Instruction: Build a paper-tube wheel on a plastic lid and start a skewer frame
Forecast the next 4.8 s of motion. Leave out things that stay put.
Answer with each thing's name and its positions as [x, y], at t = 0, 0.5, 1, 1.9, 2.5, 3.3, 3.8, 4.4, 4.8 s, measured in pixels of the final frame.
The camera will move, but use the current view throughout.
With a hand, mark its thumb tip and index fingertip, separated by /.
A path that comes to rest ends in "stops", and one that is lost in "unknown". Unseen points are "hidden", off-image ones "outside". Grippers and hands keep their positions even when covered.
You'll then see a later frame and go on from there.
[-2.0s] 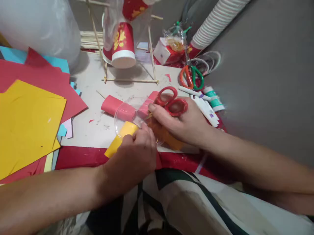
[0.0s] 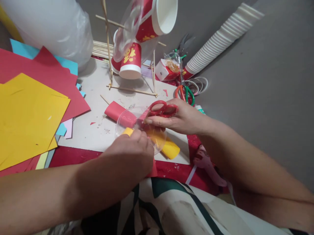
red-handled scissors: [158, 114] [161, 115] [161, 110] [171, 120] [168, 120] [164, 118] [152, 118] [156, 131] [159, 117]
left hand: [141, 153]/[145, 145] [176, 118]/[165, 97] [173, 104]/[160, 112] [176, 103]/[173, 112] [129, 130]/[121, 106] [131, 136]/[128, 115] [131, 136]/[131, 117] [130, 135]/[133, 121] [131, 135]/[135, 125]
right hand: [144, 123]/[158, 126] [154, 124]/[163, 127] [160, 122]/[152, 123] [151, 124]/[165, 81] [151, 114]/[164, 82] [158, 120]/[151, 113] [150, 124]/[146, 125] [154, 135]/[149, 133] [153, 113]/[156, 115]

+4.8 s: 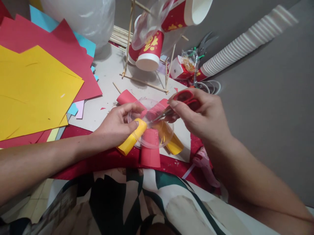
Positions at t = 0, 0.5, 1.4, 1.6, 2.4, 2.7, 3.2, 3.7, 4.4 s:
red-handled scissors: [174, 108] [175, 112] [183, 111] [182, 110] [175, 114] [179, 111] [176, 114] [178, 114] [178, 110]
left hand: [141, 123]/[147, 114] [143, 125]/[147, 115] [147, 150]/[158, 135] [151, 149]/[159, 133] [153, 150]/[160, 135] [152, 151]/[159, 136] [154, 151]/[160, 136] [153, 152]/[158, 137] [152, 152]/[158, 138]
right hand: [168, 103]/[171, 106] [171, 113]/[169, 111] [175, 112]/[174, 112] [174, 110]/[175, 111] [170, 119]/[170, 125] [171, 109]/[172, 114] [174, 121]/[172, 127] [172, 115]/[170, 117] [166, 110]/[171, 116]

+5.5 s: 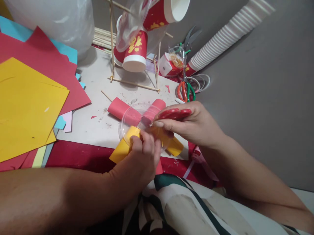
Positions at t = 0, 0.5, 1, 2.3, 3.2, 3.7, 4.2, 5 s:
red-handled scissors: [167, 117] [171, 119] [175, 119] [174, 118] [167, 113] [174, 117] [172, 113] [166, 115]
right hand: [153, 125]/[155, 126] [153, 121]/[161, 128] [175, 118]/[168, 128] [159, 119]/[164, 127] [153, 111]/[165, 125] [158, 131]/[164, 126] [160, 109]/[161, 127] [154, 119]/[160, 130]

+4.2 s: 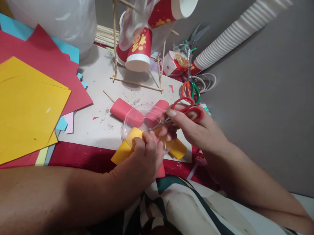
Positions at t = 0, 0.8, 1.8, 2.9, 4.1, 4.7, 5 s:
red-handled scissors: [177, 116] [171, 118] [177, 118] [177, 118] [173, 118] [176, 118] [171, 133]
right hand: [165, 112]/[166, 130] [158, 122]/[164, 134] [159, 115]/[167, 134] [160, 119]/[164, 132] [157, 124]/[163, 132] [157, 118]/[162, 129] [157, 131]/[162, 139]

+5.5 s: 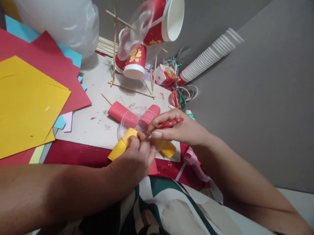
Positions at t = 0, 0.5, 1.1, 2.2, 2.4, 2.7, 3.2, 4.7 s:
red-handled scissors: [164, 126] [163, 119] [163, 116] [168, 119] [167, 118] [166, 115] [171, 117] [169, 126]
right hand: [146, 136]/[151, 137] [163, 97]/[155, 123] [154, 100]/[162, 116] [155, 115]/[167, 117] [154, 116]/[162, 107] [162, 116]/[167, 90] [163, 112]/[160, 112] [157, 123]/[154, 124]

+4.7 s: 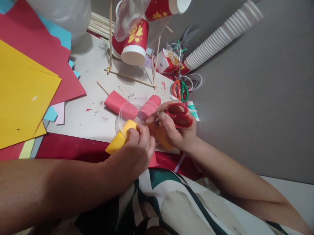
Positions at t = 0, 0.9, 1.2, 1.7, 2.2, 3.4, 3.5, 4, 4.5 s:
red-handled scissors: [171, 117] [176, 106] [174, 107] [175, 111] [171, 117] [173, 110] [172, 108] [167, 119] [164, 120]
right hand: [158, 114]/[155, 115] [163, 102]/[162, 114] [164, 104]/[169, 116] [164, 107]/[168, 120] [160, 117]/[165, 125] [160, 106]/[165, 120] [162, 104]/[166, 119] [155, 116]/[161, 128] [152, 117]/[157, 127]

